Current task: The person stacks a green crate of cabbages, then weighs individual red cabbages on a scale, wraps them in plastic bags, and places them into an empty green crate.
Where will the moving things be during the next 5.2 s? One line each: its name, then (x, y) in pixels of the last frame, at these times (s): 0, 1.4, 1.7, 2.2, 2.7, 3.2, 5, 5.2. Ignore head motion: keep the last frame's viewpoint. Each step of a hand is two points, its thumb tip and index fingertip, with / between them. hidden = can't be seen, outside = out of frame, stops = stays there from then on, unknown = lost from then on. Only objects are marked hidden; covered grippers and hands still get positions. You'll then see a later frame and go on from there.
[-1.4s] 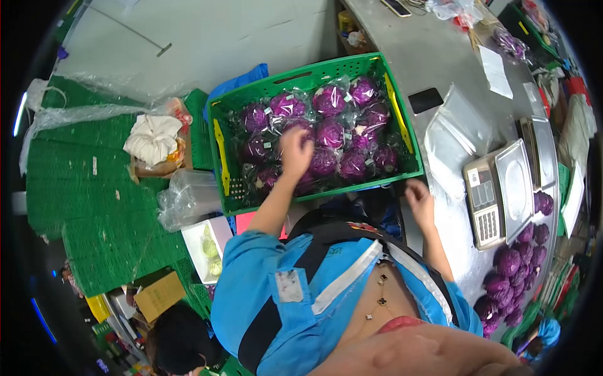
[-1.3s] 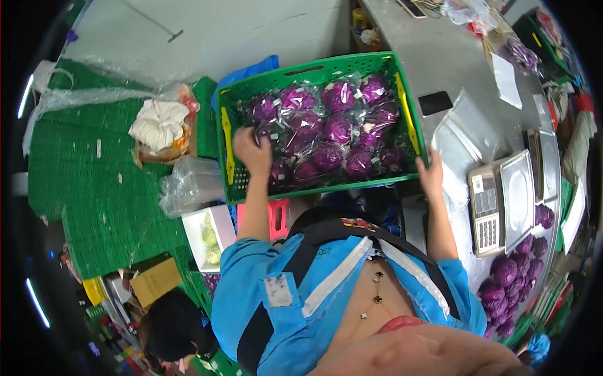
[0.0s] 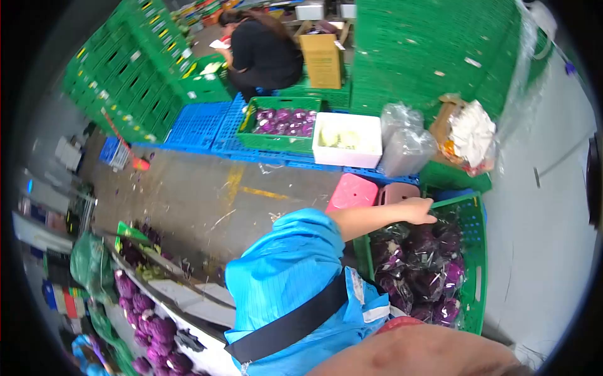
green crate of bagged red cabbages: (422, 271) (156, 143) (129, 123) (122, 121) (104, 124) (93, 116) hidden hidden
left hand: (432, 222)/(427, 207) (119, 173)/(119, 175) (96, 151)/(98, 151) (87, 146)/(91, 147) (57, 157)/(59, 154) (42, 165)/(40, 158) unknown
right hand: (457, 328)/(456, 330) (188, 94)/(190, 95) (154, 83)/(156, 84) (150, 76)/(150, 80) (128, 53)/(127, 56) (142, 50)/(143, 52) unknown

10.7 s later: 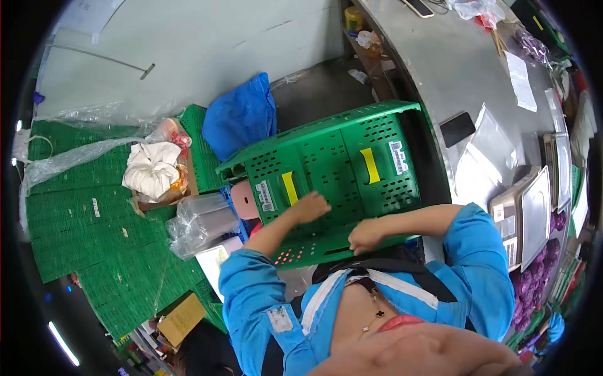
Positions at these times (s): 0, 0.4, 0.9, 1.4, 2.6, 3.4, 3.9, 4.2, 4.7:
green folding crate: (328, 183) (328, 179) (368, 201) (479, 260) stops
red cabbage: (517, 295) (517, 295) (517, 295) (517, 295) (517, 295) (517, 295) (517, 295) (487, 278) (492, 294)
clear plastic bag: hidden hidden hidden (504, 221) (519, 265) (525, 312) (485, 296) (488, 274) (488, 290)
left hand: (321, 212)/(327, 209) (323, 223)/(316, 220) (323, 238)/(322, 234) (480, 252)/(483, 248) (507, 276)/(510, 273) (551, 288)/(548, 291) (488, 279)/(486, 279) (499, 261)/(496, 256) (505, 276)/(504, 276)
right hand: (355, 256)/(362, 248) (362, 219)/(364, 215) (404, 235)/(405, 227) (491, 300)/(501, 306) (505, 288)/(524, 281) (515, 331)/(513, 322) (488, 307)/(488, 309) (490, 286)/(486, 280) (492, 297)/(495, 288)

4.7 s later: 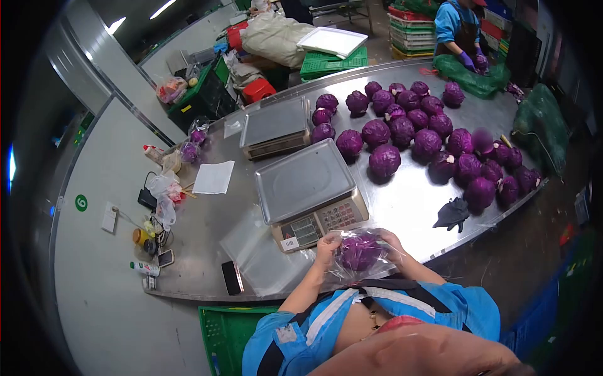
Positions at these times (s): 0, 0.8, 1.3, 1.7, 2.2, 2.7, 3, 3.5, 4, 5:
red cabbage: (359, 252) (367, 247) (365, 267) (365, 267) (365, 267) (360, 263) (362, 260) (253, 323) (233, 322) (233, 322)
clear plastic bag: (359, 254) (365, 261) (366, 286) (360, 301) (367, 289) (360, 262) (362, 260) (253, 323) (234, 324) (234, 324)
left hand: (338, 239)/(342, 234) (342, 298)/(335, 291) (351, 315)/(357, 317) (361, 317)/(365, 309) (348, 306)/(346, 290) (358, 261)/(356, 252) (356, 241)/(360, 241) (234, 319)/(241, 306) (217, 320)/(213, 326) (301, 270)/(301, 269)
right hand: (377, 234)/(370, 230) (398, 293)/(397, 291) (355, 329)/(356, 323) (373, 346)/(376, 340) (405, 290)/(417, 266) (387, 247)/(382, 255) (373, 254)/(377, 228) (300, 302)/(296, 277) (359, 197)/(377, 180) (314, 274)/(319, 245)

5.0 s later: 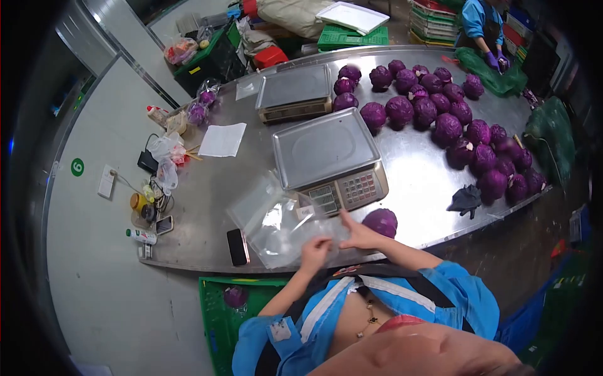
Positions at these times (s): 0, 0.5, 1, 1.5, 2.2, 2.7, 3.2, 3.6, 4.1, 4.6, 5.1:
red cabbage: (380, 224) (380, 224) (380, 224) (356, 227) (369, 205) (376, 231) stops
clear plastic bag: (292, 228) (344, 211) (352, 244) (355, 223) (373, 208) (400, 257) (386, 262) (382, 267) (384, 260) (386, 254) (373, 268)
left hand: (324, 241)/(323, 239) (342, 244)/(338, 233) (330, 250)/(337, 251) (336, 221)/(340, 216) (351, 235)/(352, 230) (385, 256)/(361, 231) (370, 265)/(366, 244) (362, 290)/(362, 290) (365, 300)/(369, 302) (370, 293)/(376, 295) (333, 297)/(332, 284)
right hand: (340, 245)/(345, 215) (338, 182)/(336, 181) (362, 247)/(359, 246) (372, 215)/(370, 212) (413, 213)/(412, 208) (404, 304)/(404, 305) (394, 311)/(392, 310) (412, 307)/(409, 306) (369, 308)/(373, 305) (376, 302)/(378, 298) (495, 258)/(499, 251)

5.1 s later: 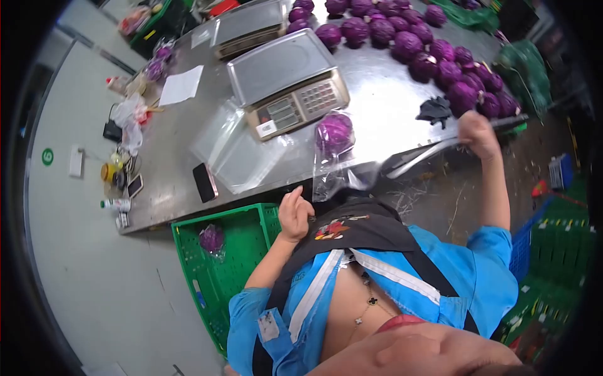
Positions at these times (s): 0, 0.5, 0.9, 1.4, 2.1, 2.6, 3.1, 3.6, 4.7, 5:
red cabbage: (334, 133) (326, 129) (329, 135) (328, 140) (227, 230) stops
red cabbage: (407, 47) (407, 47) (407, 47) (407, 47) (407, 47) (405, 40) (393, 56) (360, 103) (360, 103) (352, 125)
clear plastic bag: (339, 158) (323, 118) (322, 127) (328, 131) (226, 229) stops
clear plastic bag: hidden hidden hidden hidden (235, 157) (248, 144) (248, 150) (250, 134) (350, 146) (353, 128)
left hand: (300, 197)/(297, 182) (318, 132)/(309, 120) (289, 132)/(283, 133) (318, 121)/(322, 122) (220, 238)/(227, 234) (250, 155)/(247, 151) (253, 157)/(251, 161) (280, 136)/(278, 130) (329, 138)/(328, 138) (335, 117)/(337, 119)
right hand: (476, 143)/(478, 137) (341, 105)/(338, 84) (356, 116)/(355, 130) (334, 130)/(331, 109) (286, 170)/(286, 163) (394, 41)/(407, 29) (397, 60)/(402, 49) (325, 130)/(324, 98) (369, 130)/(372, 126) (367, 117)/(364, 112)

